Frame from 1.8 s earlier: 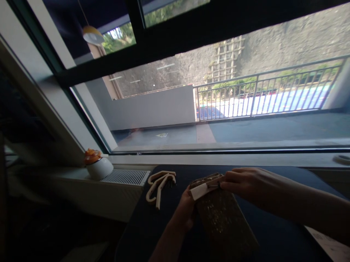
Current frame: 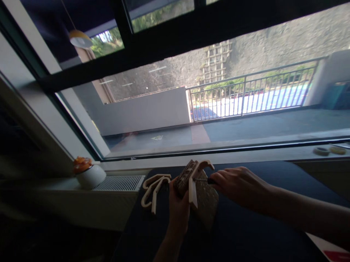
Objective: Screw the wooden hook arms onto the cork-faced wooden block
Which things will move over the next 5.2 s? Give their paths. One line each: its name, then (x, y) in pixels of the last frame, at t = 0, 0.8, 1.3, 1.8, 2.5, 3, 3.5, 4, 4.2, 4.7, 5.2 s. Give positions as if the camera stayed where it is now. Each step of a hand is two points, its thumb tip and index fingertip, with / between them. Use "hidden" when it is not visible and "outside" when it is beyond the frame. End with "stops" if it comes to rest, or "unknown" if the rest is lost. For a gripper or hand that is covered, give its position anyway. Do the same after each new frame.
cork-faced wooden block: (201, 194) (203, 196) (207, 200) (210, 216) (210, 216) (218, 223) (218, 224) (218, 223) (218, 223) (218, 224) (218, 226)
wooden hook arm: (194, 180) (195, 182) (197, 184) (194, 195) (194, 195) (192, 195) stops
black-handled screwdriver: (211, 180) (212, 181) (214, 187) (215, 203) (212, 207) (200, 186) (192, 189) (191, 191) (191, 190) (192, 185) (193, 186)
left hand: (192, 187)/(182, 177) (192, 191)/(182, 181) (196, 193)/(187, 183) (193, 208)/(190, 194) (192, 201)/(192, 194) stops
right hand: (216, 181)/(216, 186) (211, 180)/(212, 184) (214, 186)/(221, 199) (215, 215)/(214, 205) (215, 219)/(213, 210) (203, 185)/(202, 189) (196, 186)/(195, 190) (192, 188)/(193, 192) (193, 188)/(193, 192) (194, 184)/(191, 185) (195, 184)/(193, 182)

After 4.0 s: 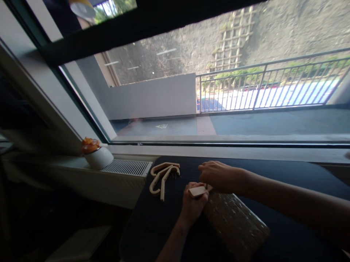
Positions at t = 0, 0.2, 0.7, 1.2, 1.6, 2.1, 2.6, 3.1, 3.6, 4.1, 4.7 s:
cork-faced wooden block: (235, 221) (235, 221) (234, 221) (234, 223) (234, 221) (234, 220) (235, 220) (234, 221) (235, 222) (234, 228) (235, 224)
black-handled screwdriver: (207, 184) (206, 183) (208, 178) (210, 179) (209, 181) (207, 178) (207, 177) (206, 178) (203, 176) (219, 199) (221, 179)
right hand: (208, 182)/(209, 186) (210, 182)/(208, 186) (211, 178)/(206, 178) (212, 178)/(208, 175) (207, 176)/(212, 178) (203, 170)/(209, 174) (205, 170)/(210, 174) (209, 176)/(208, 178) (209, 177)/(207, 178) (224, 216)/(217, 215) (214, 184)/(214, 185)

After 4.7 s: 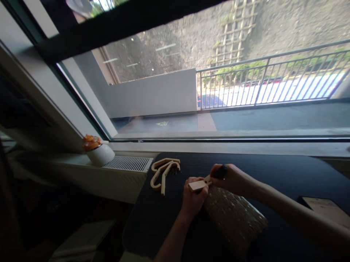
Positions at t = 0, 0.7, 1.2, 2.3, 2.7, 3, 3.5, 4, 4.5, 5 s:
black-handled screwdriver: (220, 173) (210, 170) (211, 170) (207, 169) (207, 171) (206, 175) (205, 172) (205, 172) (202, 168) (216, 165)
right hand: (213, 178)/(213, 179) (208, 176)/(209, 181) (206, 177)/(205, 171) (206, 175)/(205, 173) (209, 171)/(207, 172) (202, 170)/(205, 168) (200, 167)/(207, 166) (200, 164)/(206, 164) (200, 169)/(204, 166) (215, 159)/(218, 162)

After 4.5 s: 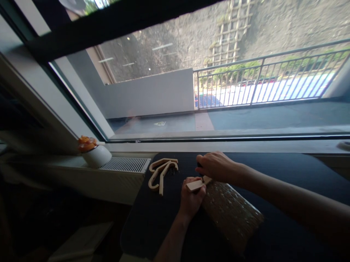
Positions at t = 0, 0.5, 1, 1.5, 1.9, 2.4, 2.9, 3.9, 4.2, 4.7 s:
black-handled screwdriver: (200, 167) (213, 164) (212, 166) (211, 162) (212, 164) (211, 161) (212, 165) stops
right hand: (198, 168)/(201, 165) (212, 158)/(215, 161) (211, 163)/(212, 166) (210, 161)/(210, 160) (208, 157)/(215, 159) (206, 158)/(213, 160) (209, 159)/(215, 160) (205, 158)/(212, 159) (211, 162)/(210, 160) (211, 161)/(211, 160)

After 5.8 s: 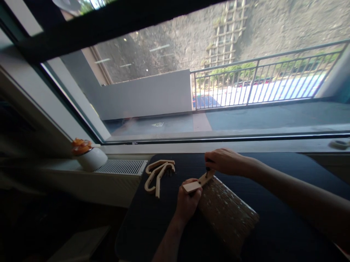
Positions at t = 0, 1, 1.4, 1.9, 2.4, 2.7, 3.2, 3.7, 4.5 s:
black-handled screwdriver: (207, 167) (203, 164) (200, 169) (198, 164) (200, 167) (199, 168) (200, 167) (202, 170) (199, 169)
right hand: (207, 163)/(209, 164) (199, 163)/(203, 165) (197, 168)/(200, 170) (193, 164)/(198, 164) (195, 163)/(201, 163) (197, 167)/(199, 166) (197, 166)/(200, 165) (198, 163)/(204, 164) (200, 167)/(198, 167)

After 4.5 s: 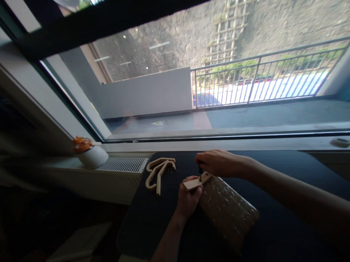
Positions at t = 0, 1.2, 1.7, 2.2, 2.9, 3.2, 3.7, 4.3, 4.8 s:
right hand: (201, 165)/(199, 165) (197, 167)/(199, 165) (196, 162)/(202, 162) (197, 160)/(206, 164) (198, 165)/(201, 163) (197, 161)/(203, 162) (197, 168)/(200, 166) (198, 165)/(201, 165) (195, 164)/(197, 165)

